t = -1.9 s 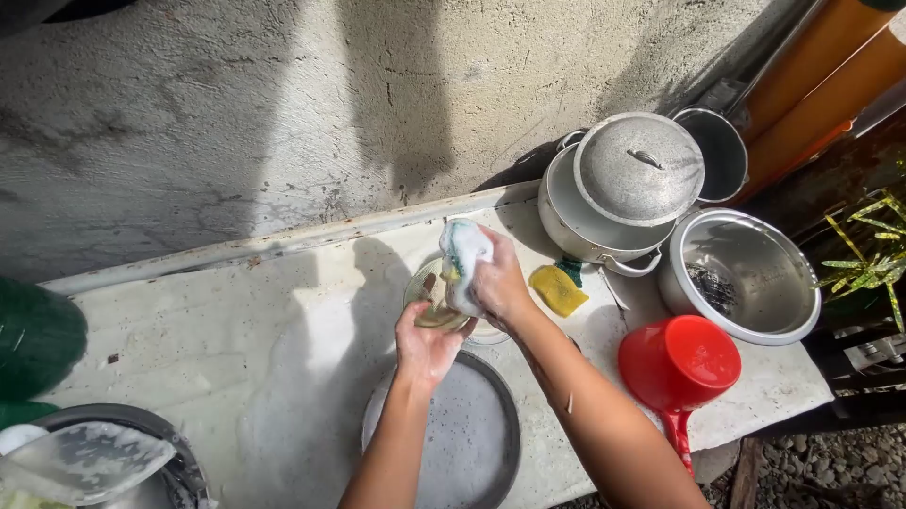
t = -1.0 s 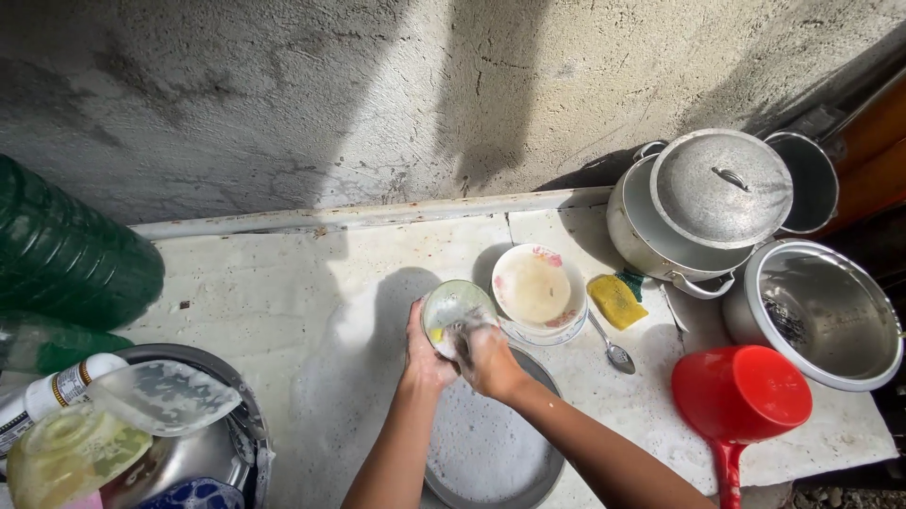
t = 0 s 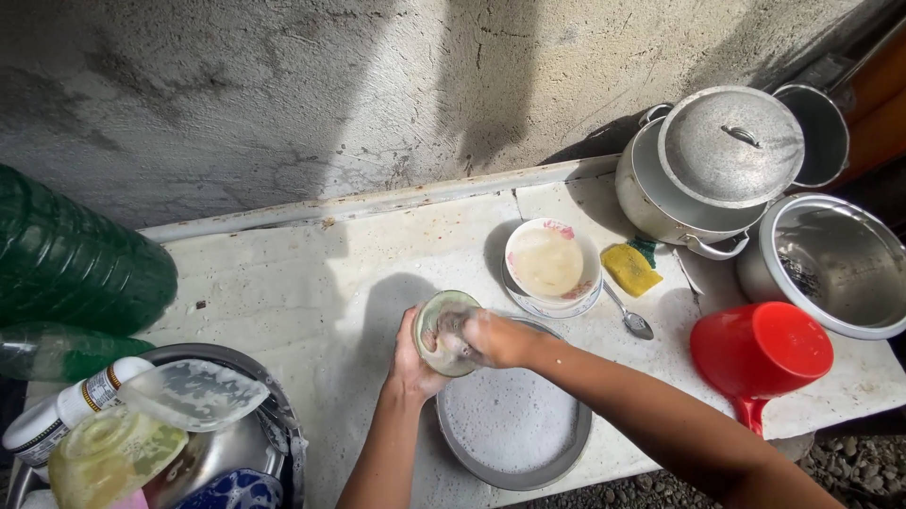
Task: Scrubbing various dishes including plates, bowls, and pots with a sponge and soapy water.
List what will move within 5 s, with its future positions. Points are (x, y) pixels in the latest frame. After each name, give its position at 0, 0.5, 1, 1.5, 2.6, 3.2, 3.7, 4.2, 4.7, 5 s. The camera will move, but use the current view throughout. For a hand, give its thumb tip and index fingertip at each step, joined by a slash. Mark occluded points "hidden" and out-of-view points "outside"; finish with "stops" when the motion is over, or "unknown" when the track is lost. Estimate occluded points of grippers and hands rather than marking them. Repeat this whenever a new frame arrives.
small translucent green bowl: (449, 332) (441, 322) (435, 317) (452, 354) (411, 335) (396, 342) (396, 357) (380, 329) (368, 326) (348, 335)
soapy yellow and green sponge: (456, 336) (451, 305) (445, 333) (499, 354) (441, 291) (411, 316) (371, 373) (397, 307) (385, 300) (341, 359)
left hand: (425, 306)/(458, 308) (412, 299)/(445, 302) (410, 291)/(436, 291) (425, 317)/(431, 332) (373, 312)/(395, 318) (373, 305)/(414, 303) (360, 319)/(383, 313) (359, 299)/(378, 282) (355, 297)/(377, 292) (322, 309)/(356, 310)
right hand: (456, 356)/(464, 344) (434, 315)/(438, 307) (408, 367)/(432, 341) (489, 336)/(496, 364) (422, 282)/(422, 276) (386, 319)/(397, 315) (339, 434)/(388, 422) (365, 301)/(394, 314) (364, 284)/(371, 312) (307, 389)/(327, 370)

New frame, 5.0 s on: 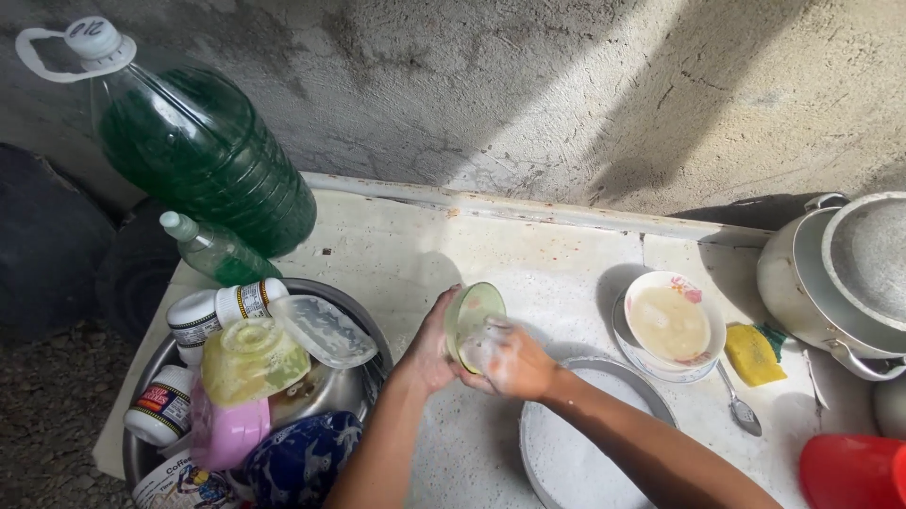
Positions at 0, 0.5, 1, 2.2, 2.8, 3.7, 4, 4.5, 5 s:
small translucent green bowl: (474, 325) (326, 336) (385, 243) (380, 257) stops
soapy yellow and green sponge: (480, 348) (464, 339) (597, 417) (634, 456) (710, 412) (524, 328) (487, 372) (471, 362) (476, 319)
white bowl with pink flowers: (674, 320) (674, 320) (674, 320) (689, 314) (694, 277) (549, 361) (472, 342) (462, 337) (466, 337)
left hand: (458, 294)/(483, 305) (309, 347)/(311, 296) (356, 245)/(349, 233) (645, 327)/(634, 295) (649, 281)/(642, 239) (495, 340)/(499, 312) (435, 335)/(430, 332) (432, 341)/(419, 322) (435, 337)/(422, 313)
right hand: (445, 364)/(463, 353) (462, 313)/(465, 359) (595, 400)/(611, 400) (645, 449)/(634, 423) (719, 404)/(727, 374) (513, 344)/(514, 324) (486, 391)/(477, 373) (468, 374)/(470, 357) (479, 335)/(476, 327)

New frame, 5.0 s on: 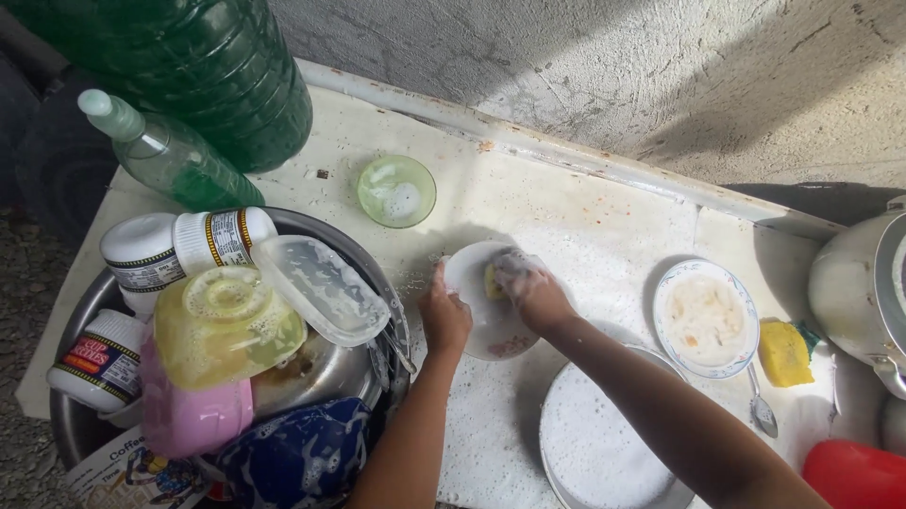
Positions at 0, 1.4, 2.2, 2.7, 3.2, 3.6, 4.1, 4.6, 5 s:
soapy yellow and green sponge: (503, 277) (506, 329) (539, 322) (606, 337) (659, 427) (656, 425) (606, 242) (556, 263) (557, 266)
white bowl with pink flowers: (491, 298) (543, 310) (547, 293) (555, 286) (562, 273) (572, 287) (575, 283) (563, 277) (565, 273)
left hand: (452, 291)/(440, 261) (491, 264)/(498, 250) (506, 277)/(500, 257) (513, 275)/(505, 252) (616, 306)/(591, 269) (524, 303)/(534, 277) (514, 251)/(531, 243) (529, 254)/(523, 240) (530, 249)/(515, 243)
right hand: (504, 296)/(500, 285) (514, 353)/(491, 321) (543, 316)/(527, 305) (609, 348)/(599, 332) (623, 440)/(654, 402) (648, 424)/(655, 403) (598, 244)/(606, 244) (554, 289)/(547, 291) (534, 297)/(539, 279)

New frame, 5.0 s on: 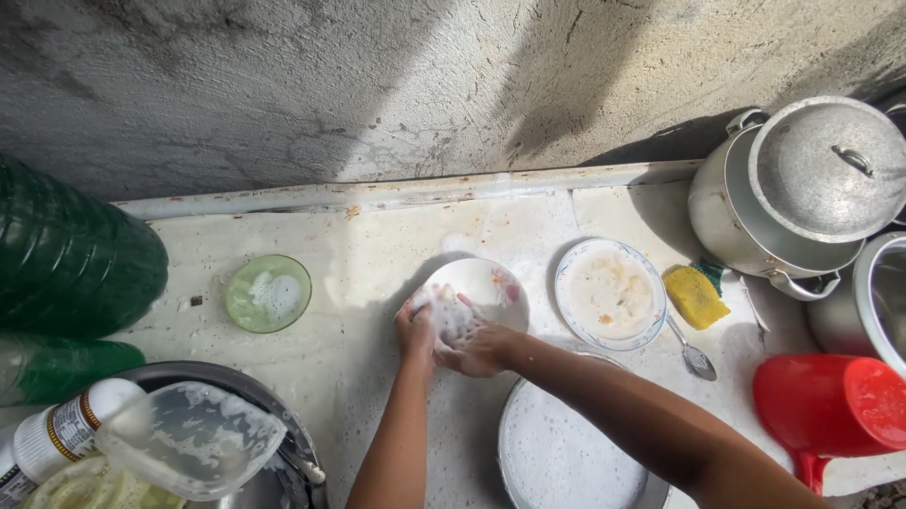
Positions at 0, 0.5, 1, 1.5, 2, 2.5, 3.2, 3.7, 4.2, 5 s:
soapy yellow and green sponge: (447, 320) (500, 284) (586, 411) (483, 406) (495, 360) (542, 438) (482, 303) (473, 323) (564, 382) (586, 442)
white bowl with pink flowers: (474, 311) (472, 325) (476, 417) (472, 411) (457, 433) (477, 407) (459, 375) (463, 390) (345, 294) (260, 290)
left hand: (430, 304)/(419, 300) (408, 311)/(457, 297) (422, 373)/(446, 395) (451, 408)/(454, 426) (408, 407)/(413, 426) (476, 478)/(442, 448) (395, 373)/(418, 363) (380, 380)/(414, 374) (318, 328)/(307, 331) (300, 321)/(303, 345)
right hand: (428, 364)/(441, 335) (478, 283)/(486, 292) (583, 427)/(577, 385) (481, 387)/(462, 381) (445, 357)/(439, 344) (505, 305)/(444, 342) (469, 298)/(475, 293) (440, 422)/(441, 354) (567, 406)/(547, 392) (590, 471)/(592, 432)

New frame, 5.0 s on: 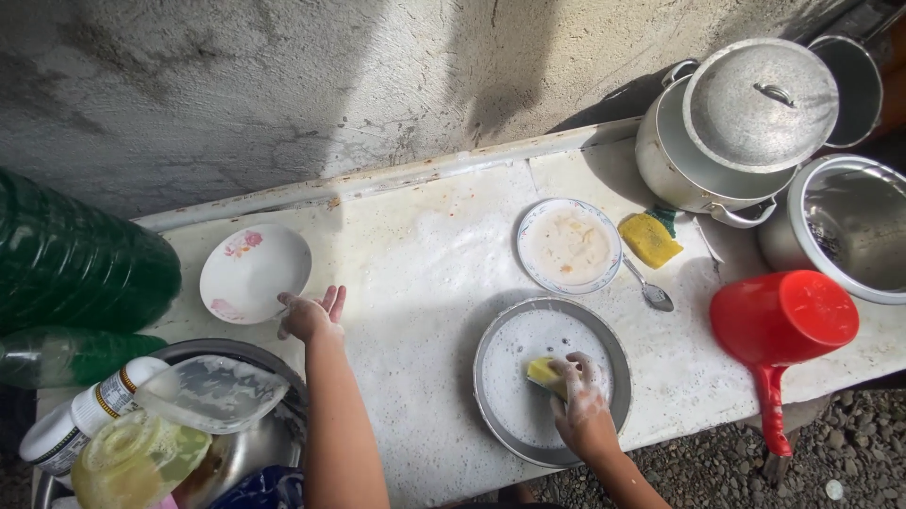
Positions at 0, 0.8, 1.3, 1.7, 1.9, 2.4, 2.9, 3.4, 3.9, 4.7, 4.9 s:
soapy yellow and green sponge: (548, 373) (553, 373) (494, 235) (409, 282) (435, 218) (450, 185) (546, 355) (493, 305) (404, 267) (435, 253) (434, 282)
small blue-rimmed plate: (568, 246) (564, 231) (457, 277) (412, 287) (399, 279) (405, 264) (418, 264) stops
left hand: (288, 297)/(295, 319) (535, 234)/(522, 222) (408, 269)/(405, 271) (362, 288)/(362, 290) (369, 279)/(368, 280) (379, 265)/(383, 285) (378, 258)/(383, 278) (385, 275)/(374, 264) (383, 271)/(377, 270) (386, 271)/(381, 275) (385, 271)/(381, 276)
right hand: (553, 397)/(552, 364) (565, 393)/(539, 366) (507, 224)/(507, 217) (394, 304)/(408, 297) (421, 226)/(421, 213) (449, 166)/(455, 193) (533, 370)/(531, 336) (487, 290)/(484, 276) (403, 280)/(401, 249) (418, 276)/(415, 263) (437, 305)/(428, 268)

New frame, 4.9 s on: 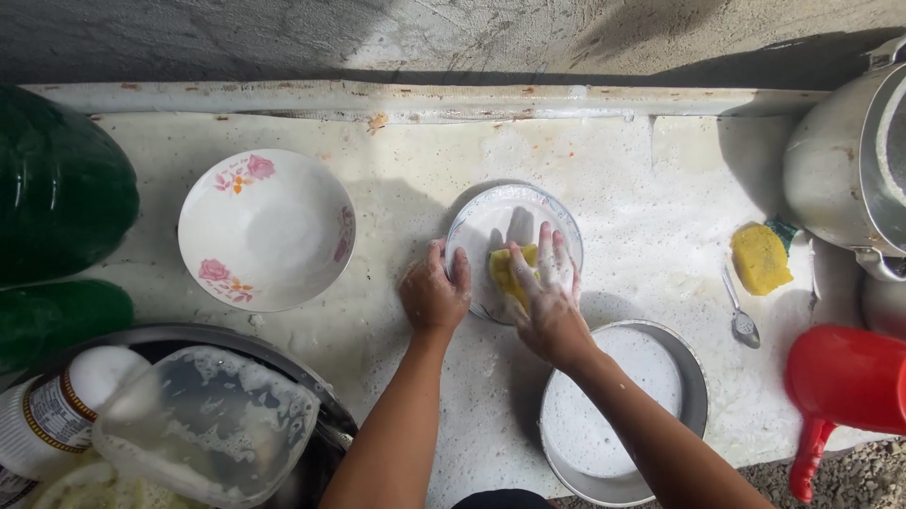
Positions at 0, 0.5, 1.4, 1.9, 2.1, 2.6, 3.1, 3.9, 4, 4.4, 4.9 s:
soapy yellow and green sponge: (515, 270) (474, 223) (542, 225) (492, 212) (471, 217) (543, 228) (516, 203) (545, 231) (542, 229) (497, 206) (516, 279)
right hand: (514, 301)/(511, 251) (471, 250)/(476, 238) (531, 246)/(536, 243) (497, 232)/(493, 204) (469, 251)/(472, 216) (541, 241)/(538, 234) (507, 210)/(510, 211) (539, 236)/(541, 244) (537, 225)/(539, 231) (484, 219)/(495, 221) (510, 289)/(510, 295)

